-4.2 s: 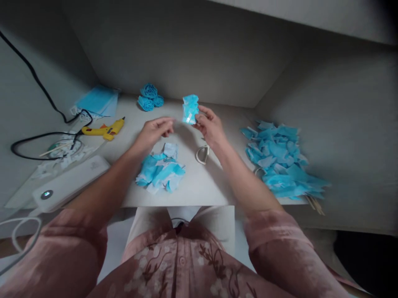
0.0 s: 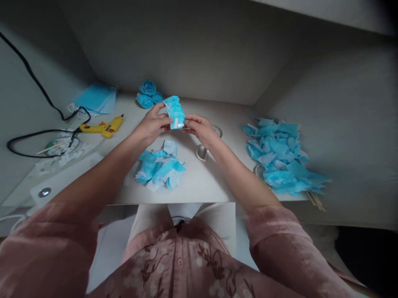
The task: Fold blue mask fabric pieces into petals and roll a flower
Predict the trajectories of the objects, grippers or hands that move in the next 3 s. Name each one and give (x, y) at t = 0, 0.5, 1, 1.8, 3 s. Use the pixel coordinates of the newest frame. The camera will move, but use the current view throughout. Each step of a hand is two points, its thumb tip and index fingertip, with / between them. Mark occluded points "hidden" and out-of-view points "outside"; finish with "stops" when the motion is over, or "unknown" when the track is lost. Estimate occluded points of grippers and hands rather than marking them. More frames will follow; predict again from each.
pleated blue mask fabric strip: (175, 112) (177, 117) (177, 117) (181, 117) (180, 117)
left hand: (176, 121)/(172, 105) (171, 121)/(168, 103) (166, 114)/(165, 107) (176, 129)/(178, 129) (173, 130)/(175, 132)
right hand: (182, 120)/(181, 118) (178, 128)/(181, 133) (178, 127)/(181, 132) (180, 128)/(179, 132) (177, 130)/(178, 130)

